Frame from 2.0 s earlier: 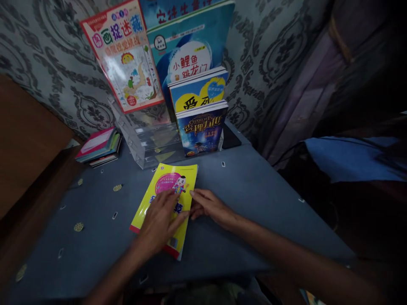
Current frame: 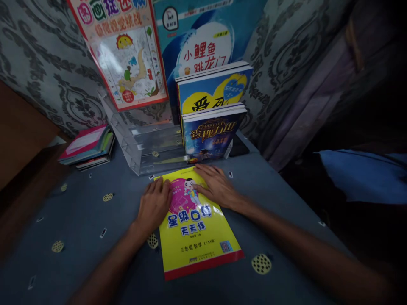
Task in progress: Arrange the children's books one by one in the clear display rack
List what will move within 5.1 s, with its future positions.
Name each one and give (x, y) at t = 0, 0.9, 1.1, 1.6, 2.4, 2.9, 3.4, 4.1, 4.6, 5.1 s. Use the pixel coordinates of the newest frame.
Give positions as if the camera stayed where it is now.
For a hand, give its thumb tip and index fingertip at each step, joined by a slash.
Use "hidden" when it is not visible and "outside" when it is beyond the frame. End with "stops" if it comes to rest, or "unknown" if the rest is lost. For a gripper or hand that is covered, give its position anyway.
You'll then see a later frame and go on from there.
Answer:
yellow math workbook: (192, 219) (185, 211) (186, 211) (187, 212) (186, 212) (187, 213) (184, 212) (188, 213) (184, 213) (180, 218)
left hand: (169, 189)/(169, 181) (201, 242)/(223, 238) (202, 261)/(236, 262) (206, 270)/(225, 262) (156, 248)/(169, 238) (156, 186)/(162, 180) (157, 187)/(162, 181) (157, 187)/(162, 181) (155, 189)/(161, 181) (154, 195)/(147, 185)
right hand: (193, 184)/(192, 170) (196, 182)/(193, 171) (196, 182)/(193, 172) (196, 182)/(193, 171) (195, 182)/(193, 171) (170, 209)/(163, 201) (160, 273)/(148, 263) (189, 199)/(192, 180) (203, 250)/(197, 216) (200, 252)/(199, 216)

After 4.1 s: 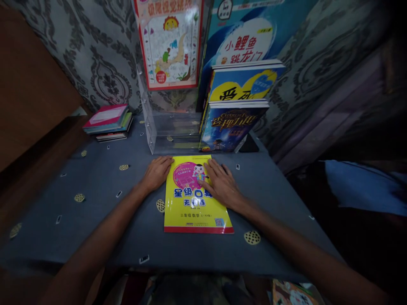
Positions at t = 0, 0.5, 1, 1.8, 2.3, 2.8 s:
yellow math workbook: (195, 191) (192, 191) (189, 193) (181, 200) (177, 180) (169, 132)
left hand: (170, 166)/(175, 162) (168, 167)/(174, 161) (169, 170)/(162, 161) (159, 205)/(170, 185) (150, 193)/(163, 181) (136, 145)/(149, 135)
right hand: (198, 179)/(202, 165) (205, 220)/(204, 194) (204, 220)/(206, 194) (205, 201)/(201, 178) (205, 179)/(197, 172) (203, 127)/(191, 126)

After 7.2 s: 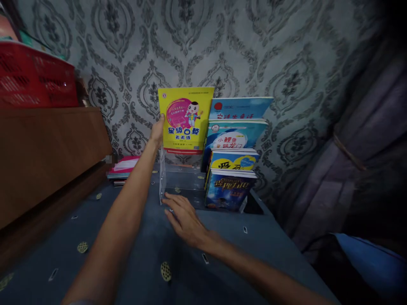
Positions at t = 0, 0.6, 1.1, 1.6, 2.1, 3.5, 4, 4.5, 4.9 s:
left hand: (164, 113)/(171, 119) (165, 115)/(171, 122) (166, 123)/(168, 128) (167, 119)/(170, 125) (173, 127)/(170, 125) (173, 124)/(167, 120) (153, 162)/(151, 161) (137, 172)/(132, 166) (137, 177)/(131, 166)
right hand: (166, 215)/(155, 193) (205, 110)/(201, 93) (205, 98)/(203, 93) (205, 102)/(202, 105) (205, 103)/(210, 105) (214, 93)/(206, 87) unknown

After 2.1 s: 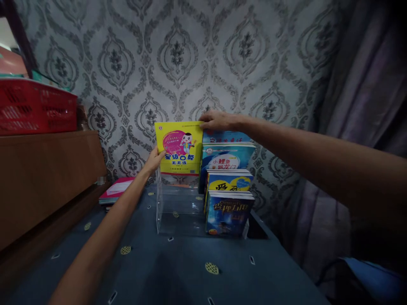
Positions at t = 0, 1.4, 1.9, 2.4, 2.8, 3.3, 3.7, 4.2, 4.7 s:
thin pink booklet: (116, 189) (116, 189) (116, 189) (122, 188) (123, 188) (123, 194) (124, 224) (127, 258) (136, 302)
left hand: (169, 150)/(166, 147) (169, 147)/(163, 143) (149, 184)/(146, 183) (131, 195)/(127, 189) (132, 201)/(126, 188) (118, 207)/(124, 204) (131, 244)/(128, 244) (124, 236)/(122, 225) (133, 265)/(137, 245)
right hand: (198, 129)/(202, 131) (205, 122)/(198, 116) unknown

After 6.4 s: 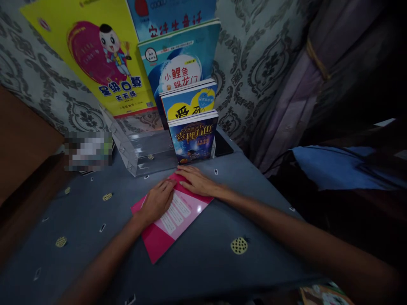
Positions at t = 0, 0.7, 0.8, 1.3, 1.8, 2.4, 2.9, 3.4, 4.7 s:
left hand: (172, 191)/(179, 183) (179, 188)/(186, 182) (179, 188)/(186, 183) (179, 189)/(185, 183) (174, 188)/(175, 179) (166, 188)/(157, 191) (187, 187)/(192, 179) (196, 205)/(204, 198) (157, 199)/(161, 186)
right hand: (179, 182)/(174, 174) (193, 180)/(183, 177) (196, 183)/(185, 181) (212, 207)/(201, 209) (207, 215)/(200, 214) (196, 176)/(189, 181) (201, 175)/(186, 163) (197, 177)/(186, 168) (178, 204)/(171, 198)

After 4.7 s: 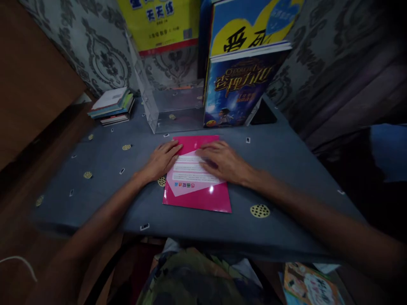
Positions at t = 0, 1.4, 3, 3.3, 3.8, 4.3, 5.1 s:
thin pink booklet: (196, 171) (197, 170) (191, 163) (185, 155) (189, 155) (192, 154) (189, 155)
left hand: (177, 155)/(183, 145) (171, 203)/(178, 167) (211, 185)/(212, 156) (177, 181)/(203, 166) (210, 177)/(211, 167) (215, 171)/(216, 170) (201, 164)/(200, 162)
right hand: (201, 162)/(193, 156) (211, 220)/(196, 220) (165, 232)/(166, 230) (213, 178)/(201, 176) (227, 151)/(219, 157) (231, 155)/(224, 162) (223, 175)/(225, 177)

